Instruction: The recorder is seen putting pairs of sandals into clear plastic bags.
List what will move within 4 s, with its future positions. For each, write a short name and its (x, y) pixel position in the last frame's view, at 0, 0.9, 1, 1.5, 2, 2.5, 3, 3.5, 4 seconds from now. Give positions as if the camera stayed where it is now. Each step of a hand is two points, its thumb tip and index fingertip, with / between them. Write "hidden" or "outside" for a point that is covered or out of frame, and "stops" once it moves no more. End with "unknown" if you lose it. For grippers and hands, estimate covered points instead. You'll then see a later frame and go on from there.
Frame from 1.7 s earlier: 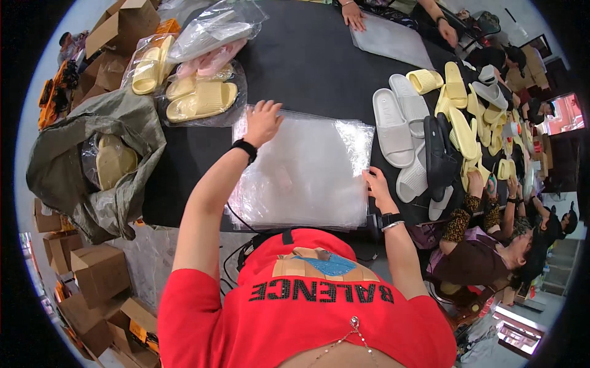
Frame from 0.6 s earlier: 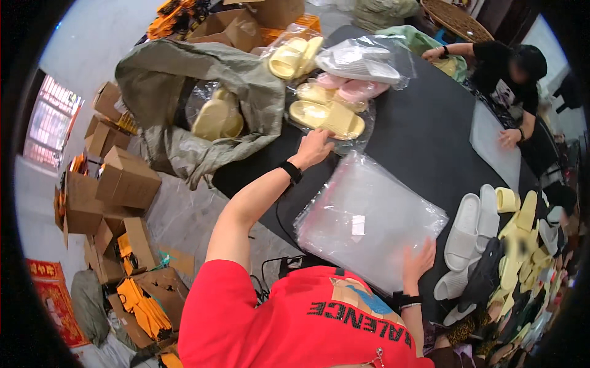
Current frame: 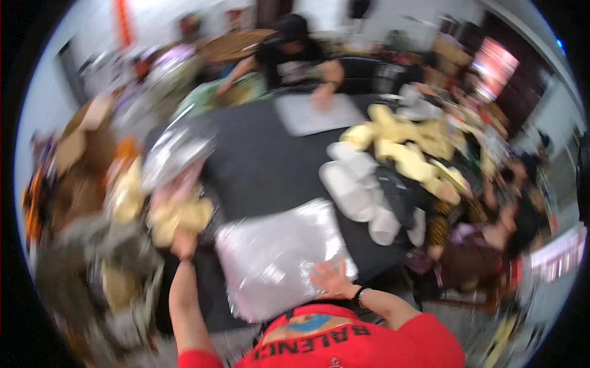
pair of yellow sandals: (182, 219) (230, 216) (255, 231) (288, 262) stops
clear plastic bag: (184, 219) (231, 217) (251, 231) (286, 262) (287, 259) stops
left hand: (202, 227)/(194, 224) (221, 227)/(217, 219) (256, 243)/(248, 240) (237, 261)/(232, 256) (247, 259)/(256, 262) (256, 279)/(261, 284) (247, 284)/(254, 291) (242, 271)/(243, 266) (256, 256)/(251, 245)
right hand: (321, 299)/(316, 277) (318, 293)/(313, 272) (324, 278)/(317, 267) (329, 254)/(328, 251) (315, 227)/(320, 219) (316, 222)/(319, 219) (333, 206)/(330, 208) (339, 243)/(340, 238) (332, 249)/(331, 243)

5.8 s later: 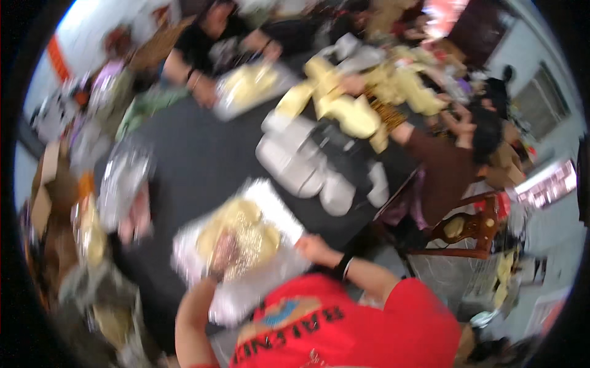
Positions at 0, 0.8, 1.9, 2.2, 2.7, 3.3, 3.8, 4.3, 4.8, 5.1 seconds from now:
pair of yellow sandals: (238, 237) (185, 272) (217, 229) (252, 234) (210, 249) (215, 279) (218, 275) (218, 273) stops
left hand: (235, 243)/(235, 237) (184, 275)/(181, 271) (215, 226)/(212, 222) (254, 235)/(252, 228) (215, 252)/(211, 245) (213, 290)/(208, 279) (213, 275)/(208, 270) (206, 276)/(205, 274) stops
right hand: (301, 248)/(297, 247) (303, 246)/(300, 243) (298, 259)/(291, 244) (292, 275)/(276, 259) (293, 275)/(280, 256) (290, 273)/(278, 259) (297, 254)/(294, 236) stops

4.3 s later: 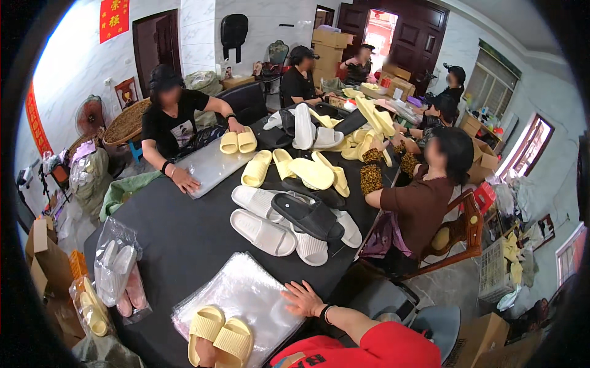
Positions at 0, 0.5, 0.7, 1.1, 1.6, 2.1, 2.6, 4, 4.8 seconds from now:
pair of yellow sandals: (220, 339) (221, 337) (221, 336) (218, 337) (216, 337) (216, 336) (243, 296) (221, 323) (221, 324)
left hand: (211, 343)/(209, 341) (212, 344)/(212, 343) (211, 343)/(211, 340) (210, 344)/(210, 341) (209, 346)/(206, 340) (209, 347)/(207, 339) (238, 299)/(239, 293) (216, 329)/(212, 326) (217, 329)/(212, 326)
right hand: (288, 307)/(283, 291) (289, 306)/(284, 291) (288, 306)/(284, 291) (288, 307)/(283, 293) (287, 309)/(282, 294) (287, 307)/(281, 291) (277, 323)/(264, 308) (288, 319)/(275, 310) unknown

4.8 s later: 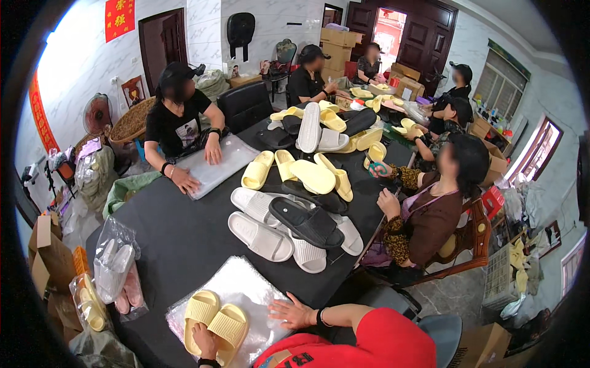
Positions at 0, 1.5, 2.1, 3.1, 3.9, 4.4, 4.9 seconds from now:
pair of yellow sandals: (216, 327) (218, 325) (219, 326) (209, 343) (212, 354) (190, 314) (217, 300)
left hand: (211, 332)/(206, 328) (218, 334)/(214, 328) (215, 331)/(210, 325) (206, 347)/(201, 343) (212, 359)/(208, 354) (190, 322)/(187, 317) (213, 306)/(210, 300)

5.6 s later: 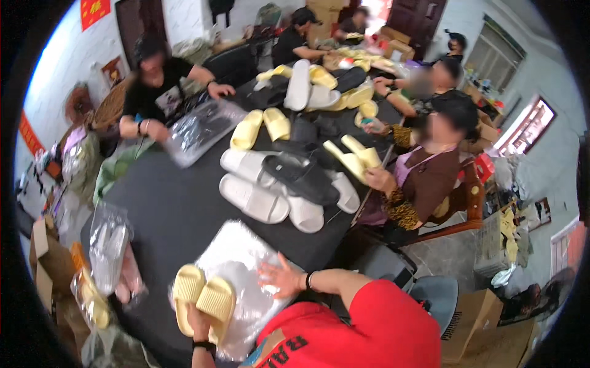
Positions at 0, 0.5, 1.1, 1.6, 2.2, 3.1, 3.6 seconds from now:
pair of yellow sandals: (203, 303) (210, 292) (194, 309) (201, 301) stops
left hand: (200, 306)/(196, 301) (208, 301)/(204, 296) (192, 315)/(188, 312) (201, 309)/(197, 306) (200, 308)/(196, 307) (204, 306)/(196, 307) (198, 309)/(192, 305)
right hand: (275, 297)/(261, 282) (260, 281)/(249, 265) (253, 270)/(242, 254) (280, 297)/(264, 286) stops

